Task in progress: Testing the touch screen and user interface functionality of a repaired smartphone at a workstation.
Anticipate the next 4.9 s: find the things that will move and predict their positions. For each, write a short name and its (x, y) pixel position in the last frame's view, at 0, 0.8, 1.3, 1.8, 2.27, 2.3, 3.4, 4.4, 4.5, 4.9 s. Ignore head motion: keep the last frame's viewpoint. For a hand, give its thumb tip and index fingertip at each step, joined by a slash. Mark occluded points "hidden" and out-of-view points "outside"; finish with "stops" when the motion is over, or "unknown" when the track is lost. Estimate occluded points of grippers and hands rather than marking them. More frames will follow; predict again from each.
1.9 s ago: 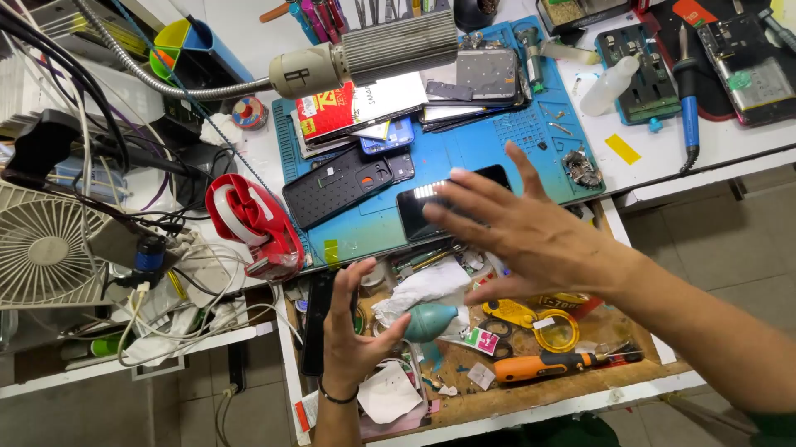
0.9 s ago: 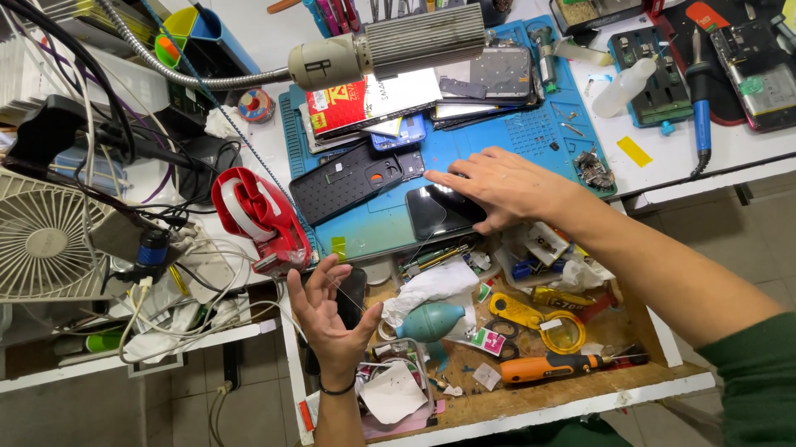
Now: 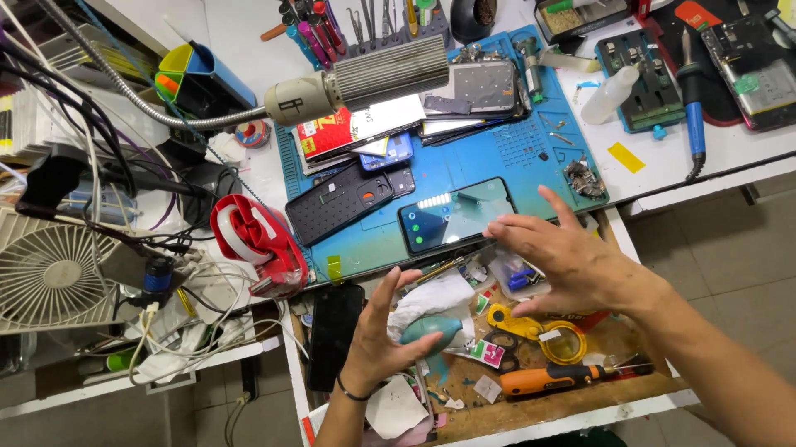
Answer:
left hand: (441, 335)/(396, 268) (412, 258)/(365, 188) (420, 254)/(377, 184) (424, 252)/(385, 185) stops
right hand: (518, 318)/(492, 224) (483, 244)/(474, 153) (550, 213)/(535, 199) (551, 210)/(541, 194) (551, 210)/(540, 195) (551, 210)/(540, 195) (547, 211)/(536, 194) (543, 216)/(532, 199) (543, 215)/(532, 200) (534, 224)/(516, 212)

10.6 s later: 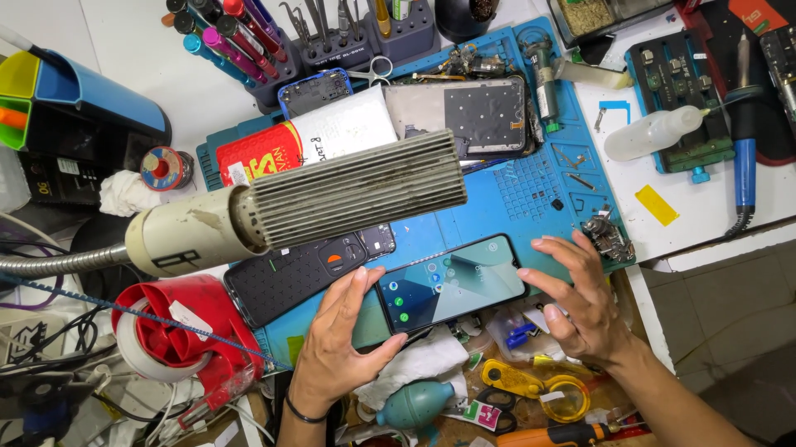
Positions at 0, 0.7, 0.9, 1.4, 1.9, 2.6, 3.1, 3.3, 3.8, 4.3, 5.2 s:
right hand: (552, 307)/(523, 274) (563, 307)/(532, 277) (563, 307)/(531, 277) (562, 308)/(533, 277) (561, 307)/(534, 278) (561, 307)/(534, 278) (560, 307)/(534, 278) (559, 307)/(532, 278) (559, 307)/(529, 278) (554, 308)/(514, 280) (546, 310)/(508, 280)

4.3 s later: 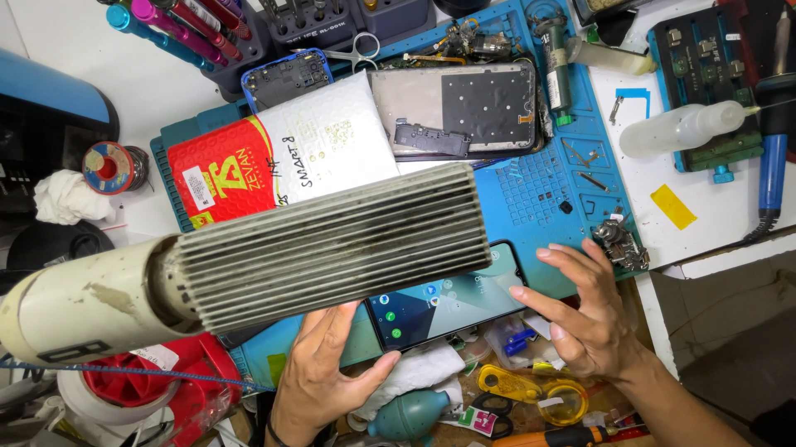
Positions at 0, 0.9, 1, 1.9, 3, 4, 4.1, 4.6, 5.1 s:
right hand: (562, 324)/(518, 291) (554, 329)/(510, 291) (553, 327)/(510, 292) (539, 328)/(502, 292) (478, 333)/(442, 302) (473, 372)/(438, 332) (484, 362)/(442, 329) (519, 327)/(528, 267) (520, 325)/(520, 266)

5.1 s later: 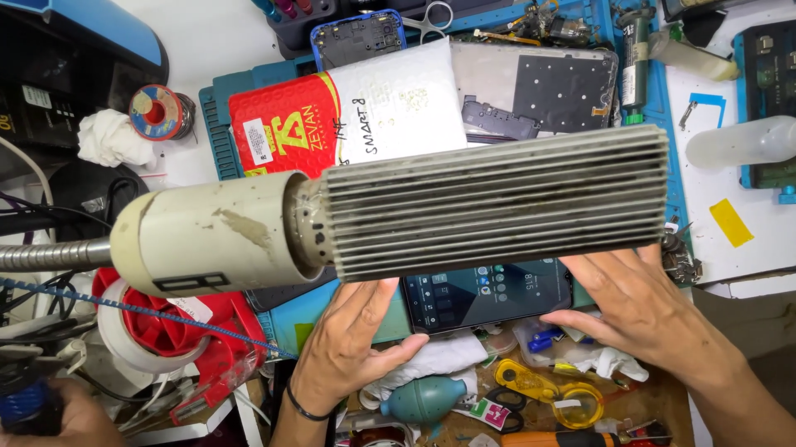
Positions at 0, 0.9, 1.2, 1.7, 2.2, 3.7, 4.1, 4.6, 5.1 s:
left hand: (424, 336)/(392, 278) (423, 329)/(387, 285) (421, 329)/(387, 278) (421, 332)/(389, 264) (425, 329)/(387, 274) (424, 336)/(369, 299) (424, 334)/(380, 263) (426, 338)/(383, 260) (426, 338)/(381, 270)
right hand: (552, 323)/(563, 263) (558, 321)/(535, 267) (553, 317)/(528, 267) (550, 321)/(543, 255) (550, 321)/(547, 273) (555, 296)/(491, 275) (540, 320)/(525, 239) (538, 345)/(549, 287) (544, 335)/(546, 289)

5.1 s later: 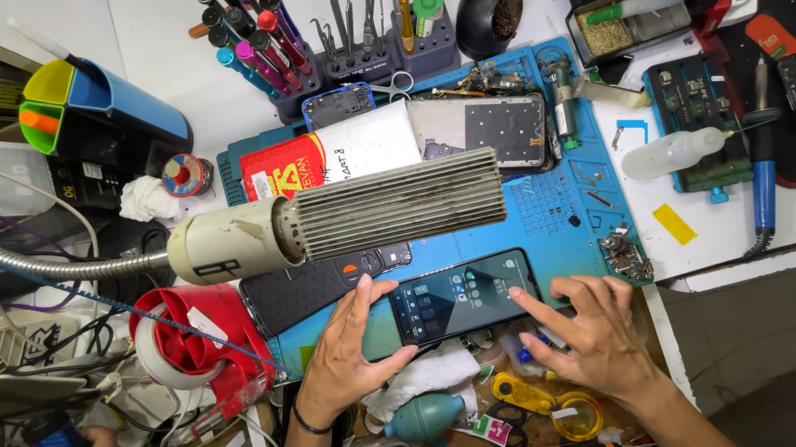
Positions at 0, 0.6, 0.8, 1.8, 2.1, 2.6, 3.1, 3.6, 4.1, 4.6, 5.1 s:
right hand: (524, 337)/(518, 293) (530, 332)/(517, 293) (530, 332)/(517, 292) (537, 327)/(518, 290) (538, 328)/(518, 291) (541, 326)/(517, 290) (542, 324)/(517, 289) (542, 325)/(517, 289) (542, 324)/(516, 289) (543, 324)/(516, 289) (554, 323)/(519, 290)

